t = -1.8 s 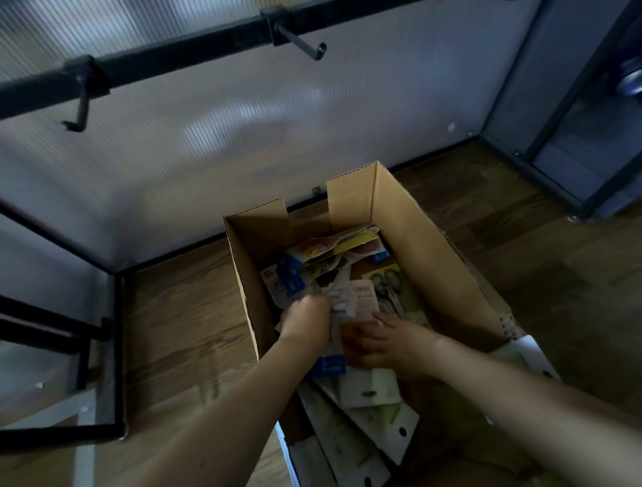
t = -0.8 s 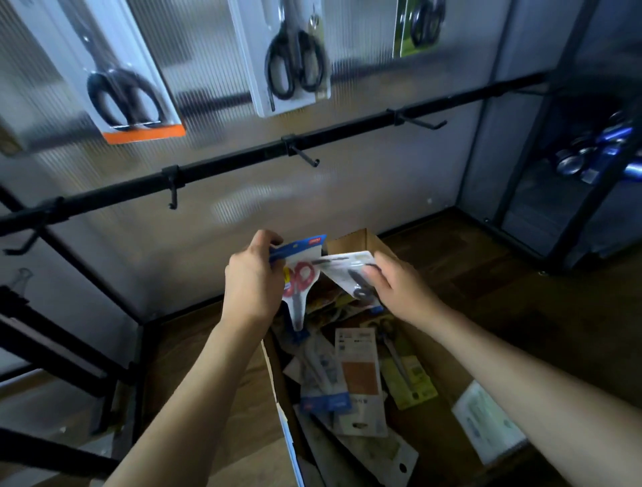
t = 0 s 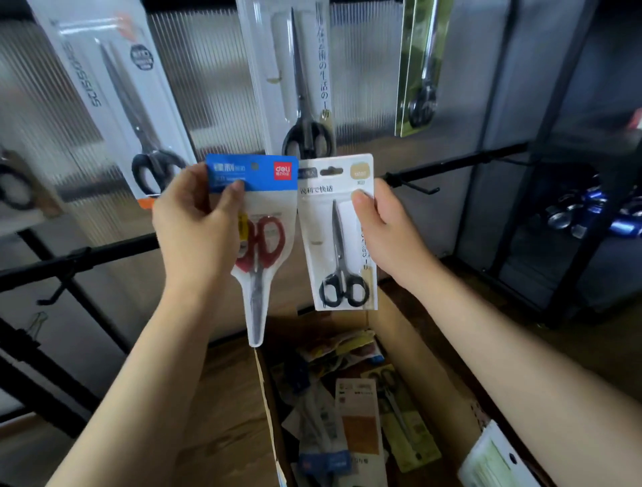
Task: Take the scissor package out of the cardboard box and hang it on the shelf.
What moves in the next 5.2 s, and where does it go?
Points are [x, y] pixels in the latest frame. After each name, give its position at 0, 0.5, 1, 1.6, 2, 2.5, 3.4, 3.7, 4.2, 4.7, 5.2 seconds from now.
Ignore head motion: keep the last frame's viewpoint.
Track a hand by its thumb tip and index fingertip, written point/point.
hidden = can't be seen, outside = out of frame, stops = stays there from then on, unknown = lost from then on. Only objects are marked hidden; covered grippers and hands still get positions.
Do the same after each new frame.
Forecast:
red scissors in blue-topped pack: [259, 241] [219, 148] [238, 146] outside outside outside outside outside outside [131, 340] [111, 348]
black scissors on white card: [339, 234] [309, 90] [297, 61] outside outside outside outside outside outside outside outside
left hand: [237, 178]/[234, 167] [148, 20]/[147, 1] [167, 15]/outside outside outside outside outside outside outside [59, 294]/[51, 287] [29, 320]/[28, 313]
right hand: [357, 193]/[346, 195] [340, 33]/[335, 67] [330, 3]/[325, 29] outside outside outside outside outside outside [141, 257]/[142, 252] [185, 288]/[178, 270]

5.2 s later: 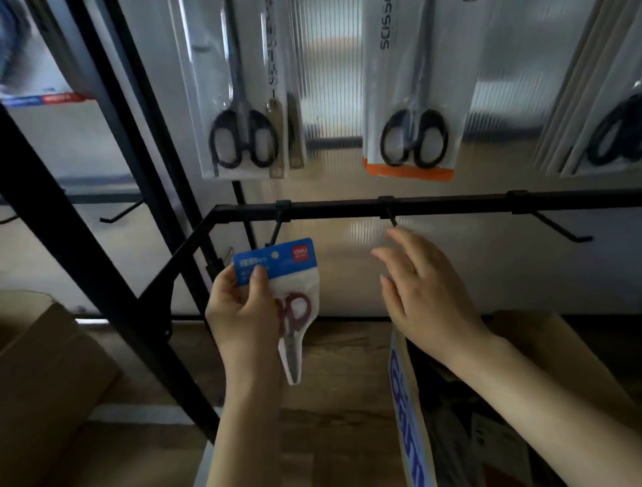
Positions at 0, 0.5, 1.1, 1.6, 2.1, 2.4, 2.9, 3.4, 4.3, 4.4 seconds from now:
red scissors in blue-topped pack: [289, 305] [277, 298] [286, 256] [293, 266] stops
black scissors in blue-topped pack: hidden hidden [453, 468] [453, 468] [453, 468] [453, 468] [453, 468] [456, 460] [501, 378] [487, 370]
black scissors on white card: hidden [506, 486] [506, 486] [506, 486] [506, 486] [506, 486] [506, 486] outside [515, 402] [519, 397]
left hand: [257, 263]/[252, 255] [249, 253]/[246, 247] [269, 225]/[267, 218] [407, 306]/[351, 290] [490, 468]/[485, 403] outside/[461, 413] [477, 474]/[440, 410] [460, 484]/[429, 415] [500, 351]/[491, 341] [470, 337]/[476, 326]
right hand: [386, 272]/[379, 250] [389, 279]/[378, 251] [392, 281]/[375, 245] [456, 334]/[418, 294] [593, 480]/[545, 416] outside/[537, 438] outside outside [545, 406]/[533, 407] [551, 398]/[542, 405]

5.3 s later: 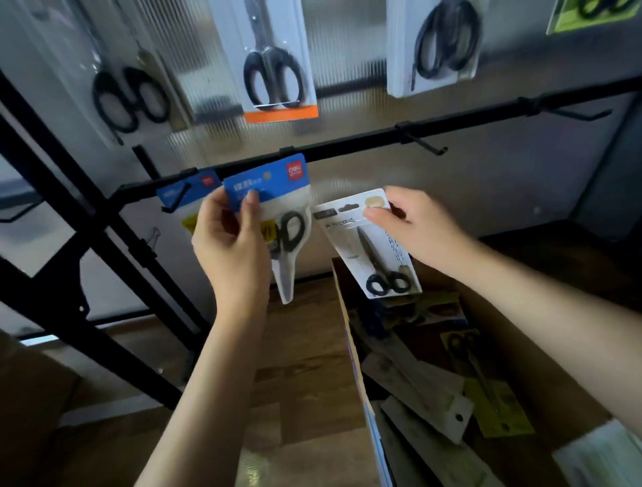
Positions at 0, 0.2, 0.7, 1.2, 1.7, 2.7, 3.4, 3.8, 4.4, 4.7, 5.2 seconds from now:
black scissors in blue-topped pack: [279, 226] [230, 243] [206, 246] [202, 258] [202, 266] [201, 246] stops
black scissors on white card: [368, 246] [320, 236] [299, 252] [294, 249] [297, 248] [281, 158] [108, 21] [132, 64] [110, 64] stops
left hand: [246, 189]/[248, 188] [169, 194]/[174, 191] [132, 206]/[146, 207] [131, 212]/[137, 209] [135, 215]/[142, 211] [69, 35]/[52, 19] outside outside [113, 39]/[96, 20] [220, 39]/[207, 10] [430, 196]/[427, 176]
right hand: [363, 207]/[385, 222] [306, 190]/[333, 204] [271, 198]/[294, 211] [273, 194]/[294, 210] [271, 194]/[290, 211] [244, 42]/[257, 76] outside outside outside outside [428, 184]/[436, 133]

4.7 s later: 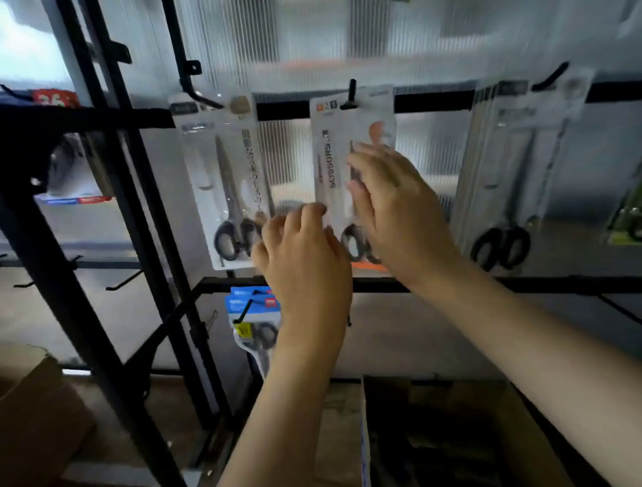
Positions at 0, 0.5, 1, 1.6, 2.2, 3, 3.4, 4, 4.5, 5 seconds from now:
left hand: [325, 230]/[320, 207] [478, 378]/[477, 353] outside/[422, 483] outside outside outside outside outside outside [434, 472]/[435, 459]
right hand: [352, 180]/[352, 155] [477, 361]/[489, 317] outside outside outside outside outside outside outside outside

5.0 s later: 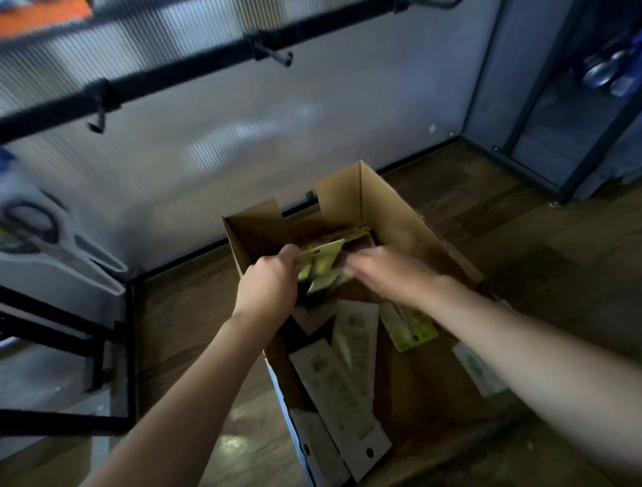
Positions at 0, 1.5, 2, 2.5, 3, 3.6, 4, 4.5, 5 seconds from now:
scissors on green card: [316, 265] outside outside outside outside outside outside stops
scissors on green card: [336, 276] outside outside outside outside stops

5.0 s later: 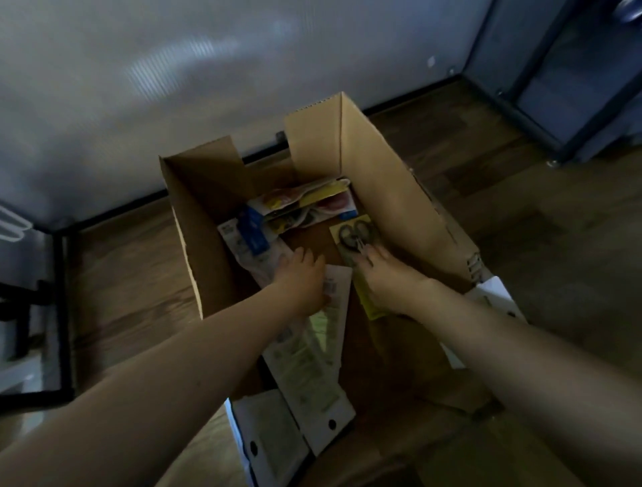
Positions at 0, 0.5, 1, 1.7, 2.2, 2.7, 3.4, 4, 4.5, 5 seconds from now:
scissors on green card: [363, 261] [368, 253] [366, 240] [376, 226] [373, 224] [371, 222] [481, 33] hidden hidden hidden
scissors on green card: [331, 316] [334, 315] [341, 321] [339, 257] [314, 275] [328, 271] hidden hidden hidden hidden
left hand: [332, 292]/[322, 250] [353, 303]/[334, 257] [354, 316]/[342, 271] [317, 246]/[333, 228] [307, 263]/[307, 255] [294, 256]/[298, 265] outside unknown
right hand: [364, 277]/[359, 247] [363, 310]/[357, 260] [394, 280]/[392, 252] [411, 247]/[406, 238] [404, 250]/[401, 238] [403, 225]/[403, 218] outside unknown

